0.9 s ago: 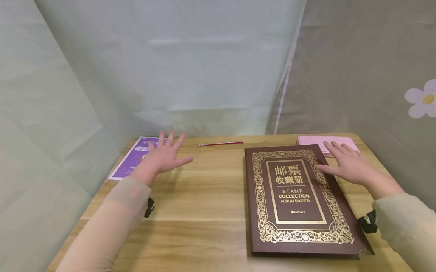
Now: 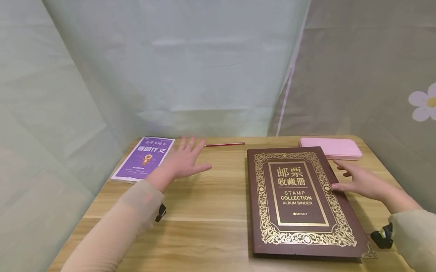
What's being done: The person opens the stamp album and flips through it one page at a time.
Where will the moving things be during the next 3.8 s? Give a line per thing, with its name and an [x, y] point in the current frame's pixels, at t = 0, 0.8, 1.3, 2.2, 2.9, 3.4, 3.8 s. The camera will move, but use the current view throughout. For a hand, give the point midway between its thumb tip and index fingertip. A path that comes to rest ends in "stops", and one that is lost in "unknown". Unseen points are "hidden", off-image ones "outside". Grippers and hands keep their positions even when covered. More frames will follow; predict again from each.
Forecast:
brown stamp album binder: [302, 199] [302, 200] [301, 199] [297, 196] [290, 196] [286, 198] [280, 200]
left hand: [200, 152] [224, 163] [237, 165] [262, 160] [268, 150] [268, 137] [263, 129]
right hand: [325, 172] [325, 180] [325, 181] [326, 160] [302, 140] [283, 131] [271, 129]

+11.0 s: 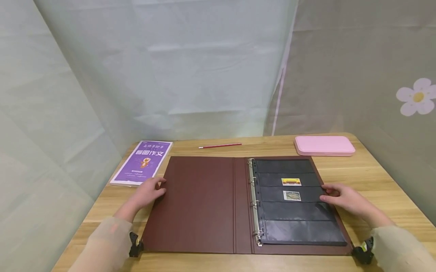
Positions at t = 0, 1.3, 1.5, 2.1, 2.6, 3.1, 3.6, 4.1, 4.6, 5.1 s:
left hand: [157, 187] [176, 178] [178, 178] [183, 179] [186, 178] [199, 177] [206, 174] [216, 166] [222, 162] [233, 157]
right hand: [315, 193] [314, 192] [314, 192] [314, 190] [316, 187] [316, 183] [316, 177] [314, 169] [307, 162] [300, 156]

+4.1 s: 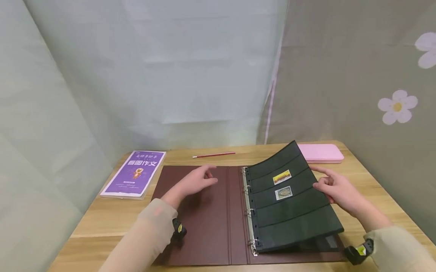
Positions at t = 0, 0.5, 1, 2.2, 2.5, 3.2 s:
left hand: [210, 174] [216, 169] [227, 165] [235, 156] [239, 148] [247, 142]
right hand: [305, 175] [298, 168] [291, 162] [277, 154] [271, 152] [260, 151]

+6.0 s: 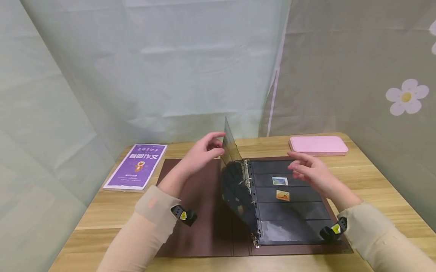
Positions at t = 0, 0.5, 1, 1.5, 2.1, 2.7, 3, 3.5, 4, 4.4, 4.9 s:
left hand: [217, 142] [212, 143] [209, 144] [204, 147] [194, 154] [190, 159] [184, 169] [180, 183] [180, 189] [181, 191] [182, 192]
right hand: [283, 160] [292, 169] [298, 183] [300, 190] stops

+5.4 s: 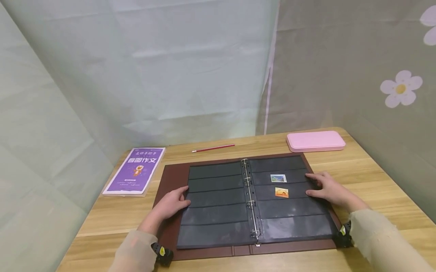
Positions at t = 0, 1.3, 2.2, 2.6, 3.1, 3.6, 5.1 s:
left hand: [182, 195] [182, 195] [184, 188] [189, 185] [191, 182] [195, 178] [201, 166]
right hand: [299, 184] [301, 181] [305, 176] [305, 170] [303, 160] [294, 151] [269, 137]

